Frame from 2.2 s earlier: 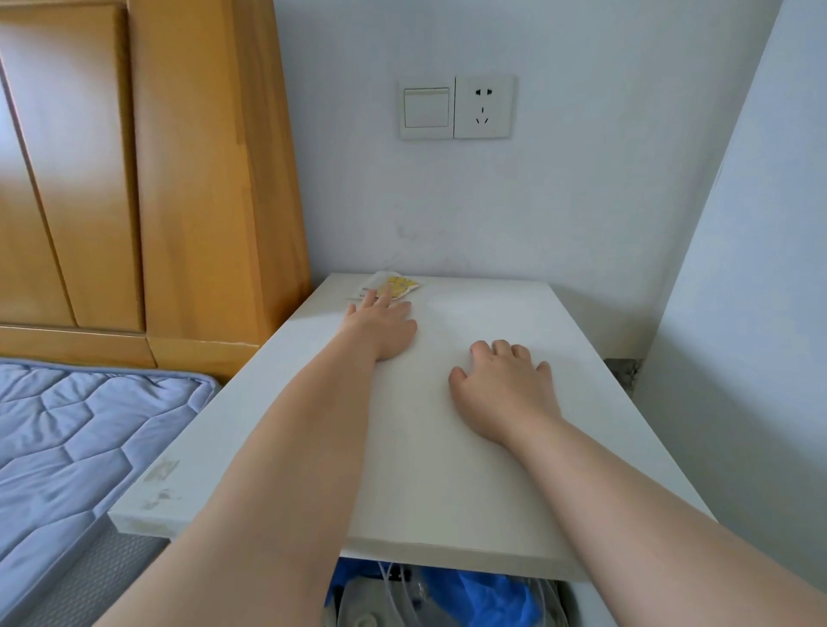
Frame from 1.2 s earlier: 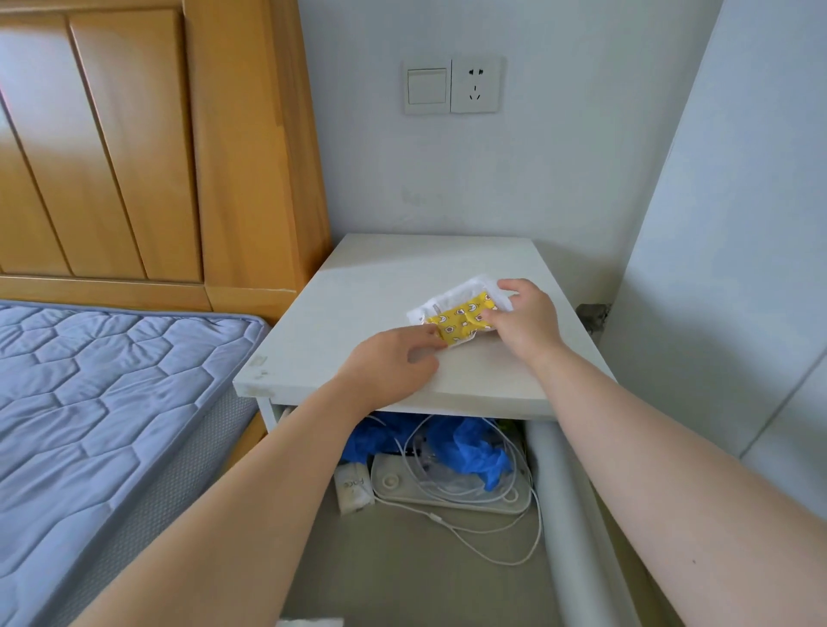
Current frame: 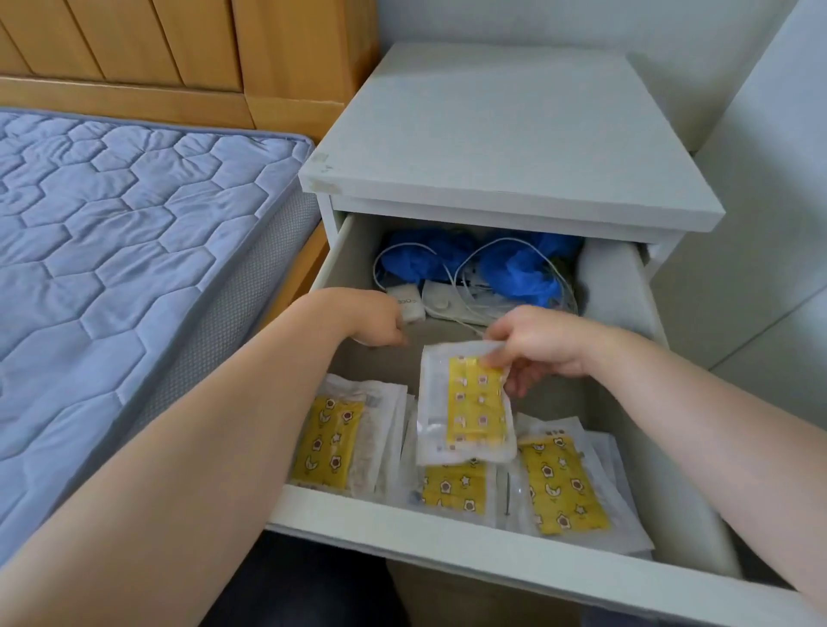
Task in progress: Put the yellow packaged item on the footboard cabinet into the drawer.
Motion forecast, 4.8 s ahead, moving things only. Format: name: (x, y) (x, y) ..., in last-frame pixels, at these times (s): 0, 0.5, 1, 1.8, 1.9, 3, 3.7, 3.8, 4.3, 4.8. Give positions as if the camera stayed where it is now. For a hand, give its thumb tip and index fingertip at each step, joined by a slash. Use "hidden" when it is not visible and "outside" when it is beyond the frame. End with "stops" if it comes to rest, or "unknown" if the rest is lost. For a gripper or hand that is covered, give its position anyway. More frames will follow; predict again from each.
yellow patterned item in white packet: (468, 401) (467, 471) (469, 468) (465, 468) stops
yellow patterned item in white packet: (565, 485) (574, 466) (584, 481) (582, 456) (582, 456) (577, 491) (557, 490) (550, 497) stops
left hand: (406, 338)/(392, 345) (447, 458)/(454, 433) (455, 461)/(471, 429) (496, 402)/(496, 377) (499, 387)/(502, 369) (508, 385)/(507, 403) (524, 451)/(525, 426) (523, 458)/(519, 427) (532, 467)/(517, 444) (503, 486)/(496, 447)
right hand: (482, 361)/(483, 368) (490, 472)/(490, 426) (508, 460)/(506, 408) (513, 399)/(522, 381) (520, 393)/(530, 376) (590, 476)/(537, 446) (560, 480)/(562, 439) (557, 494)/(559, 458) (557, 495)/(549, 472) (554, 504)/(547, 473)

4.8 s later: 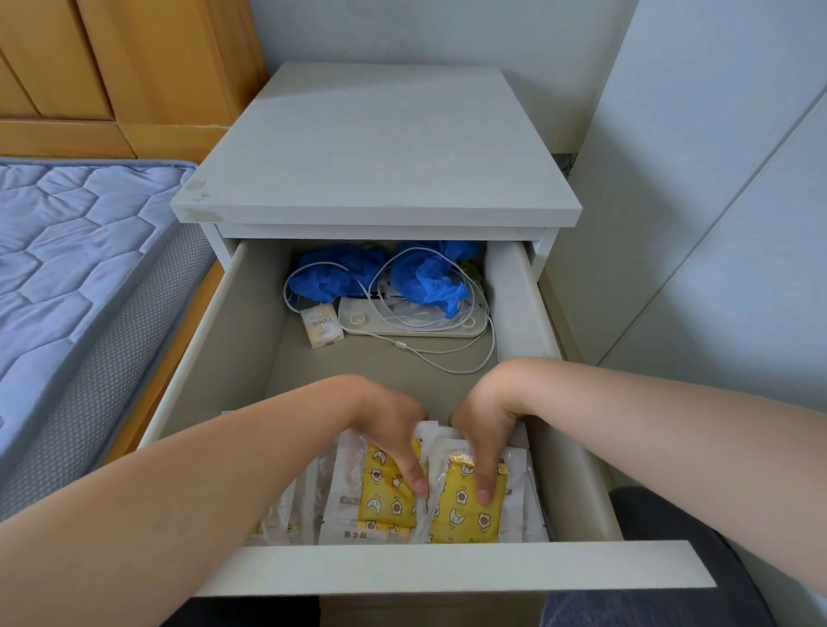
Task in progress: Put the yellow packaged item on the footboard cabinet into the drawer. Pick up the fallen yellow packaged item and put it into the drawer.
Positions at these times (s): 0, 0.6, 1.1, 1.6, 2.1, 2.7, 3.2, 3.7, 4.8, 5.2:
yellow patterned item in white packet: (470, 499) (471, 500) (467, 491) (469, 480) stops
left hand: (426, 493)/(423, 455) (440, 490)/(445, 431) (425, 447)/(437, 417) (471, 310)/(480, 310) (532, 179)/(533, 162) (549, 158)/(535, 126) (532, 125)/(517, 108) (539, 117)/(540, 106) (557, 118)/(559, 133) unknown
right hand: (474, 501)/(471, 471) (481, 515)/(469, 452) (448, 432)/(444, 391) (527, 277)/(520, 287) (597, 185)/(590, 161) (623, 187)/(620, 177) (601, 155)/(597, 149) (531, 203)/(532, 199) (486, 335)/(490, 324) unknown

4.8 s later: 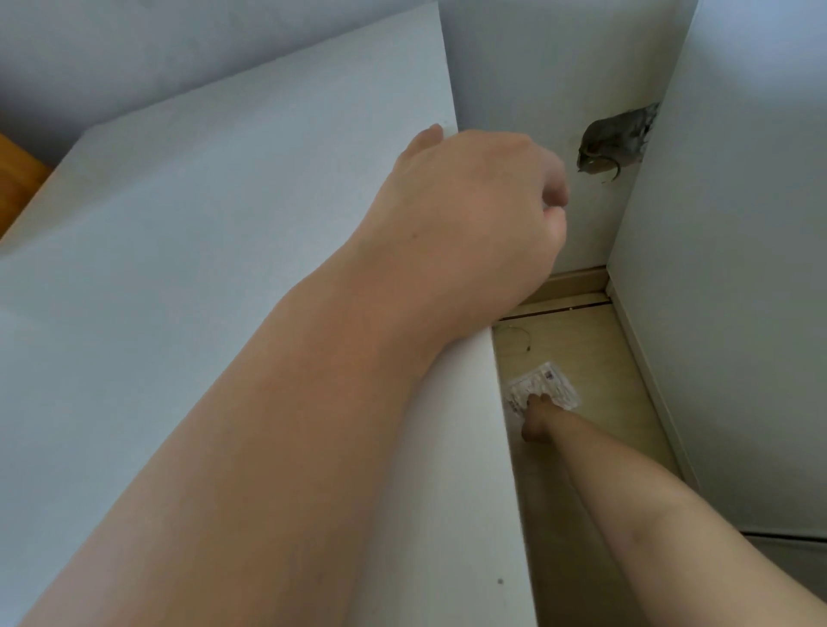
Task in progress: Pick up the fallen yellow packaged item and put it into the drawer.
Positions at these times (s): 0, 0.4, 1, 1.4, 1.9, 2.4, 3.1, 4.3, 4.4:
yellow patterned item in white packet: (543, 389) (536, 403) (525, 423) (553, 444) (543, 395) (570, 253) (98, 561) outside outside

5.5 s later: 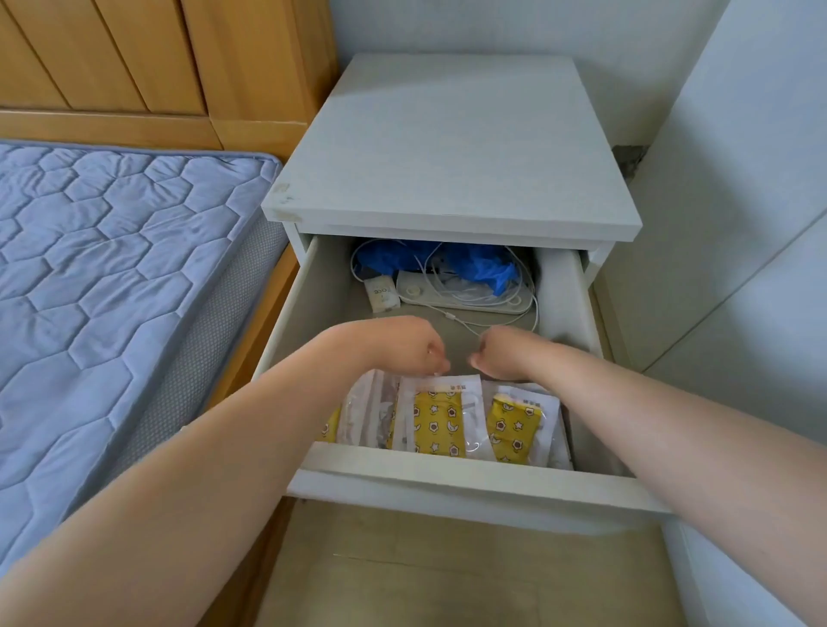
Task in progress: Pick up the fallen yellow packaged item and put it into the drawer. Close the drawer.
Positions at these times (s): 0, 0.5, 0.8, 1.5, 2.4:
white nightstand drawer: (437, 381) (437, 426) (432, 427) (438, 348) (446, 292)
left hand: (451, 365)/(440, 375) (483, 497)/(476, 461) (484, 447)/(459, 411) (483, 316)/(464, 213) (461, 275)/(454, 206)
right hand: (468, 354)/(482, 365) (532, 363)/(531, 375) (525, 429)/(546, 441) (532, 322)/(568, 208) (542, 284)/(553, 210)

